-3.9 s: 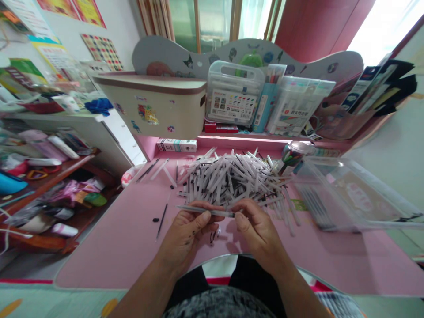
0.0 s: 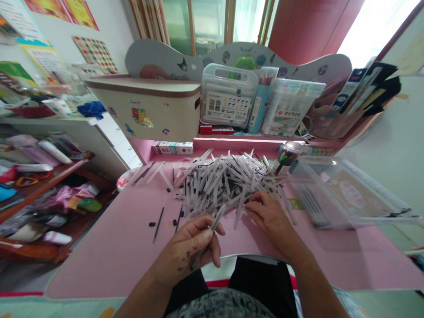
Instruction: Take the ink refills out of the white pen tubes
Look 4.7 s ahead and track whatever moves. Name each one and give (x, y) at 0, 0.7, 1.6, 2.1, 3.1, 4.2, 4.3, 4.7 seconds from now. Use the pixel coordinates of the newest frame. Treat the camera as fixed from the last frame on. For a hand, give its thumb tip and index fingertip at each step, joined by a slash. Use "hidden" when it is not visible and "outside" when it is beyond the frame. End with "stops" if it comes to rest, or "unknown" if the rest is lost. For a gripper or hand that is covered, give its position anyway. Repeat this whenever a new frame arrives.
white pen with dark refill: (209, 234) (219, 232) (220, 232) (223, 232) (229, 201) (376, 138) (356, 164) hidden
translucent pen cap: hidden (241, 204) (243, 203) (240, 215) hidden hidden hidden hidden
left hand: (214, 232)/(222, 234) (222, 235)/(229, 236) (222, 236)/(228, 236) (222, 239)/(230, 236) (225, 205)/(236, 201) (179, 165)/(179, 158) (176, 164)/(176, 158) (181, 171)/(181, 169)
right hand: (249, 209)/(244, 209) (248, 201)/(246, 201) (249, 204)/(246, 204) (241, 205)/(238, 211) (242, 186)/(240, 194) (375, 132)/(382, 131) (354, 150)/(357, 150) (322, 185)/(320, 178)

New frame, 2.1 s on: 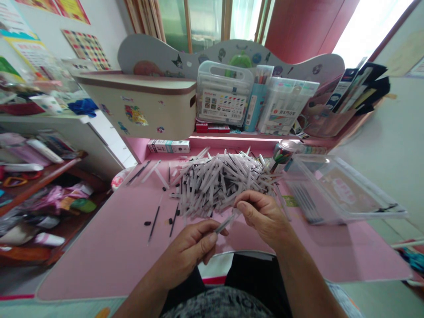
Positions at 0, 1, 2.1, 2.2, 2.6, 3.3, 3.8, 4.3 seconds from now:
white pen with dark refill: (218, 230) (225, 199) (366, 136) (347, 161) hidden hidden hidden hidden
left hand: (217, 236)/(225, 233) (220, 203)/(231, 199) (174, 163)/(174, 156) (171, 162)/(172, 157) (176, 170)/(176, 168) (161, 173)/(164, 174) (158, 174)/(162, 175) (148, 161)/(148, 161)
right hand: (236, 203)/(234, 208) (238, 184)/(236, 192) (364, 130)/(371, 130) (345, 148)/(348, 148) (315, 183)/(314, 176) (313, 166)/(313, 158) (246, 185)/(240, 180) (250, 184)/(246, 176)

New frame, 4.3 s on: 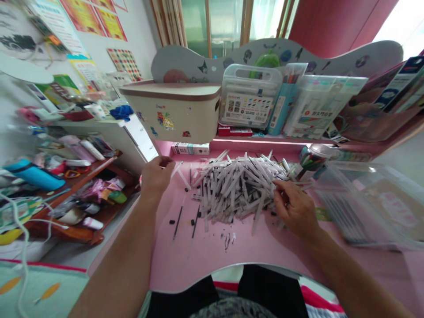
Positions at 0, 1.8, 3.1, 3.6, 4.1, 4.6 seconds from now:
white pen tube: (184, 178) (141, 196) (176, 209) (187, 199) (142, 195) (182, 173)
black ink refill: (178, 223) (178, 223) (178, 220) (182, 212) (156, 207) (194, 172)
left hand: (174, 162)/(173, 162) (144, 208)/(139, 209) (182, 215)/(176, 219) (183, 209)/(181, 214) (158, 200)/(149, 204) (198, 175)/(191, 178)

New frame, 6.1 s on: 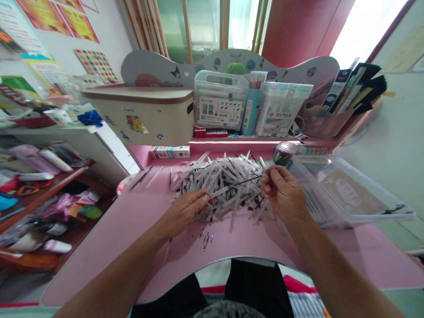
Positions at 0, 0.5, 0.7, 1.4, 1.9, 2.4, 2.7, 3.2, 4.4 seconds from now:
white pen tube: (211, 196) (213, 195) (197, 183) (188, 186) (190, 194) (211, 219) (217, 220) (219, 218) (219, 211)
black ink refill: (245, 181) (233, 187) hidden hidden hidden hidden hidden hidden hidden
small black end plug: hidden hidden hidden hidden hidden (246, 195) (237, 198) stops
left hand: (209, 196)/(212, 208) (210, 201)/(216, 203) (199, 189)/(204, 188) (191, 182)/(192, 174) (194, 186)/(194, 165) (211, 223)/(224, 201) (218, 228)/(230, 208) (220, 225)/(231, 207) (213, 217)/(224, 205)
right hand: (269, 170)/(269, 172) (256, 184)/(247, 174) (257, 183)/(256, 186) (250, 206)/(255, 210) (250, 206)/(252, 210) (246, 195)/(245, 198) (238, 197)/(236, 200) (238, 200)/(238, 199) (238, 198)/(233, 196)

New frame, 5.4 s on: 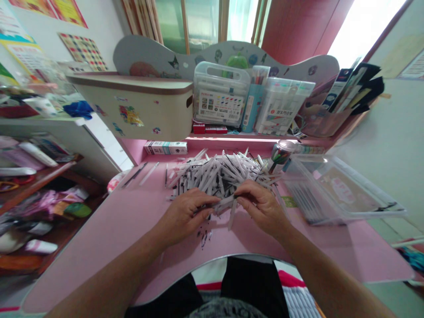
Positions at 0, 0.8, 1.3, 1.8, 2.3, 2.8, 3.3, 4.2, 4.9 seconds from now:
white pen tube: (219, 206) (220, 207) (220, 207) (220, 208) (197, 187) (194, 187) (209, 215) (213, 218) (204, 191)
small black end plug: (235, 196) hidden hidden hidden (195, 161) (192, 159) (196, 185) (205, 245) hidden
translucent pen cap: hidden hidden hidden hidden hidden hidden (262, 188) (244, 186) (232, 198)
left hand: (211, 208)/(220, 203) (213, 211)/(223, 206) (213, 211)/(223, 206) (212, 211)/(224, 208) (202, 189)/(200, 181) (199, 187)/(197, 178) (212, 214)/(215, 206) (218, 219)/(217, 212) (208, 193)/(198, 189)
right hand: (239, 198)/(234, 198) (236, 202)/(239, 210) (238, 205)/(237, 206) (234, 205)/(234, 211) (275, 200)/(273, 205) (271, 205)/(265, 203) (261, 194)/(262, 183) (246, 185)/(246, 184) (232, 198)/(238, 197)

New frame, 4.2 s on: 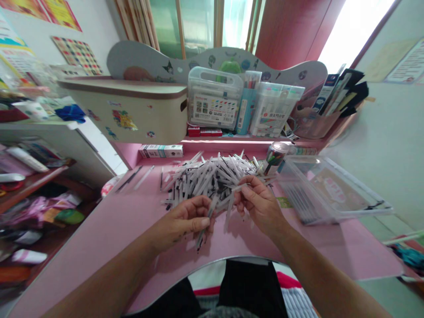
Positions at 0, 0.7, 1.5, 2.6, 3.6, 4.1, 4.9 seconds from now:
white pen tube: (207, 221) (199, 194) (200, 198) (334, 181) hidden hidden hidden
translucent pen cap: (238, 188) (227, 200) (225, 202) hidden hidden hidden hidden
left hand: (212, 222)/(212, 214) (202, 196)/(192, 192) (205, 202)/(204, 196) (173, 178)/(173, 171) (178, 181)/(178, 174) (176, 181)/(176, 173) (180, 177)/(178, 173)
right hand: (240, 187)/(240, 186) (226, 200)/(232, 199) (226, 203)/(227, 201) (356, 176)/(345, 180) (314, 189)/(306, 184) unknown

